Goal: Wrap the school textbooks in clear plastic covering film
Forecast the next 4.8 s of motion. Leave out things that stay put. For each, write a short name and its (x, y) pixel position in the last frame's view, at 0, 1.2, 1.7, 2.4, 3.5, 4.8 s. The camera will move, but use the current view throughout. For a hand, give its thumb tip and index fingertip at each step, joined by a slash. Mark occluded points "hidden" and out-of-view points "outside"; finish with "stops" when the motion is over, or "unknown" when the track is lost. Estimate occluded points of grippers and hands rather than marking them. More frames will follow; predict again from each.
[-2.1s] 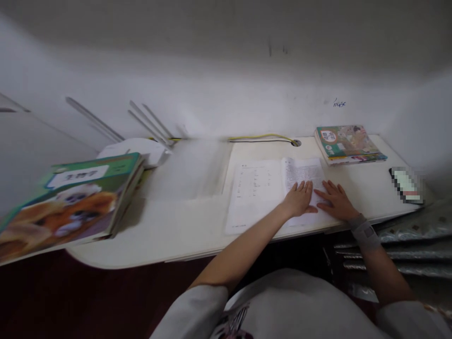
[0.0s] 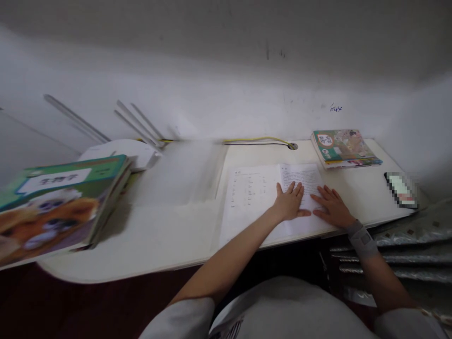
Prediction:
blue physics textbook: (279, 203) (281, 201) (284, 201) (285, 201) (300, 199) (312, 198)
left hand: (314, 211)/(307, 188) (244, 204)/(232, 189) (244, 204)/(230, 189) (233, 188)/(233, 186) (291, 195)/(292, 179) (300, 208)/(297, 193)
right hand: (315, 211)/(312, 196) (291, 220)/(286, 203) (292, 220)/(289, 203) (289, 221)/(287, 203) (333, 187)/(327, 178) (340, 189)/(332, 181)

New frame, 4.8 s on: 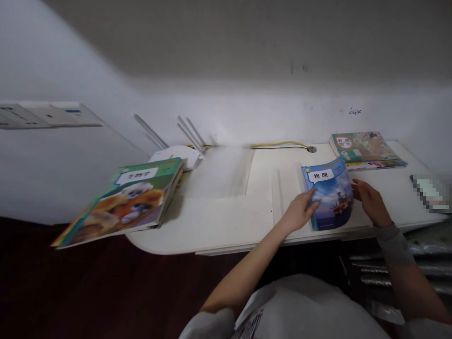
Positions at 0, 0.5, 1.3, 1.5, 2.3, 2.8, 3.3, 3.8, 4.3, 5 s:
blue physics textbook: (331, 195) (336, 194) (335, 193) (330, 196) (321, 197) (322, 197) (318, 198) stops
clear plastic book cover film: (291, 198) (286, 199) (282, 200) (281, 201) (272, 199) (270, 199) (266, 200) stops
left hand: (319, 203)/(316, 190) (317, 219)/(312, 200) (317, 217)/(311, 199) (318, 220)/(313, 200) (280, 210)/(273, 195) (275, 209)/(274, 204) (279, 210)/(274, 197) (280, 211)/(275, 199) (284, 214)/(277, 198) (309, 239)/(307, 208)
right hand: (359, 188)/(351, 180) (357, 197)/(356, 186) unknown

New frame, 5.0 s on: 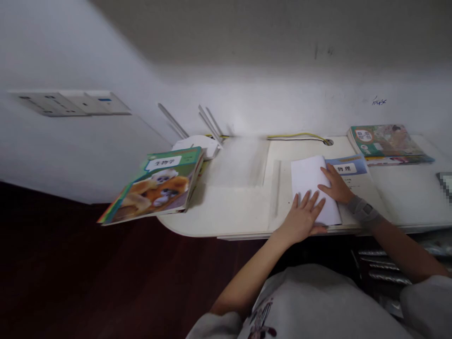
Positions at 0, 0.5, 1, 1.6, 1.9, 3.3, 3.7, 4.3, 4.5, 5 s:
blue physics textbook: (336, 191) (333, 192) (330, 192) (329, 192) (328, 192) (328, 185) (333, 182) (328, 192) stops
clear plastic book cover film: (285, 191) (279, 192) (279, 192) (279, 192) (279, 192) (301, 176) (336, 182) (330, 189) (329, 191) (327, 191)
left hand: (327, 230)/(324, 200) (323, 225)/(327, 214) (320, 226)/(325, 217) (329, 205)/(312, 184) (324, 205)/(310, 186) unknown
right hand: (318, 186)/(319, 168) (315, 183)/(314, 168) (314, 188)/(310, 173) (315, 182)/(310, 172) (311, 185)/(308, 173) (330, 180)/(315, 172) unknown

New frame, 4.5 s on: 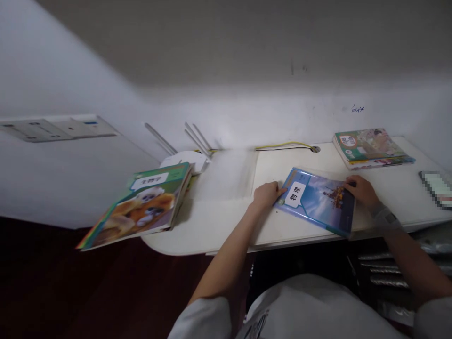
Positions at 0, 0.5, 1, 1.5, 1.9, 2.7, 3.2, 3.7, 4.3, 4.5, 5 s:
blue physics textbook: (317, 201) (315, 201) (309, 194) (313, 199) (310, 202) (311, 199) stops
clear plastic book cover film: (318, 198) (316, 198) (309, 191) (313, 197) (309, 199) stops
left hand: (287, 187)/(277, 190) (293, 167)/(293, 167) (279, 170)/(278, 169) (298, 182)/(294, 172) (320, 213)/(312, 194) (322, 197)/(314, 182) (312, 186)/(307, 176) (290, 182)/(284, 175) (275, 180)/(276, 181) (275, 179)/(274, 177) (275, 176)/(269, 167)
right hand: (344, 184)/(346, 184) (347, 184)/(348, 186) (333, 173)/(330, 173) (335, 174)/(330, 166) (335, 175)/(330, 166) (335, 169)/(330, 162) (315, 172)/(313, 167) (323, 181)/(323, 172) stops

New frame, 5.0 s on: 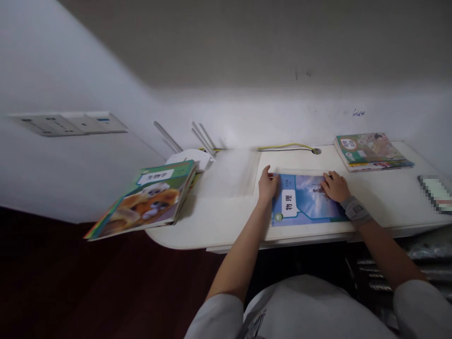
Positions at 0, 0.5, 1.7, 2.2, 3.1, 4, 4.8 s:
blue physics textbook: (309, 199) (309, 198) (309, 200) (309, 199) (309, 199) (308, 200) (319, 186)
clear plastic book cover film: (309, 197) (309, 197) (309, 200) (309, 199) (309, 199) (308, 200) (319, 186)
left hand: (277, 176)/(270, 167) (283, 176)/(282, 174) (281, 178)/(275, 184) (297, 175)/(295, 177) (301, 175)/(297, 175) (295, 173)/(286, 178) (267, 167)/(265, 164)
right hand: (323, 182)/(324, 174) (324, 180)/(326, 172) (330, 173)/(337, 182) (330, 174)/(335, 182) (310, 180)/(307, 178) (313, 174)/(317, 177) (323, 158)/(333, 168)

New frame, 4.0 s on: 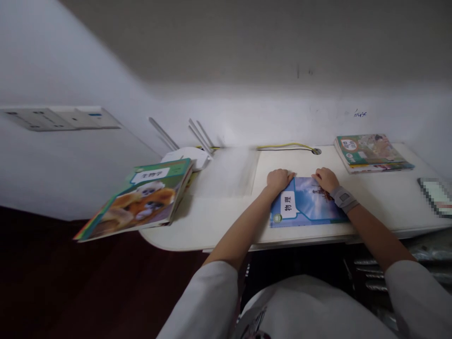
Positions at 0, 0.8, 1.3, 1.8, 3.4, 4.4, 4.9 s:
blue physics textbook: (308, 202) (319, 190) (313, 192) (328, 196) (377, 140) (366, 155) (366, 155)
clear plastic book cover film: (308, 202) (319, 190) (313, 192) (328, 196) (377, 140) (366, 155) (366, 155)
clear plastic book cover film: (227, 172) (227, 172) (227, 172) (227, 172) (227, 172) (232, 175) (302, 184)
left hand: (295, 173)/(285, 178) (267, 167)/(264, 164) (288, 177)/(293, 178) (293, 173)/(305, 177) (334, 140)/(330, 139) (217, 188)/(210, 183) (313, 206)/(311, 189)
right hand: (313, 175)/(317, 178) (324, 159)/(333, 169) (331, 173)/(339, 183) (335, 181)/(328, 187) (379, 158)/(387, 153) (322, 181)/(325, 173) (335, 170)/(335, 163)

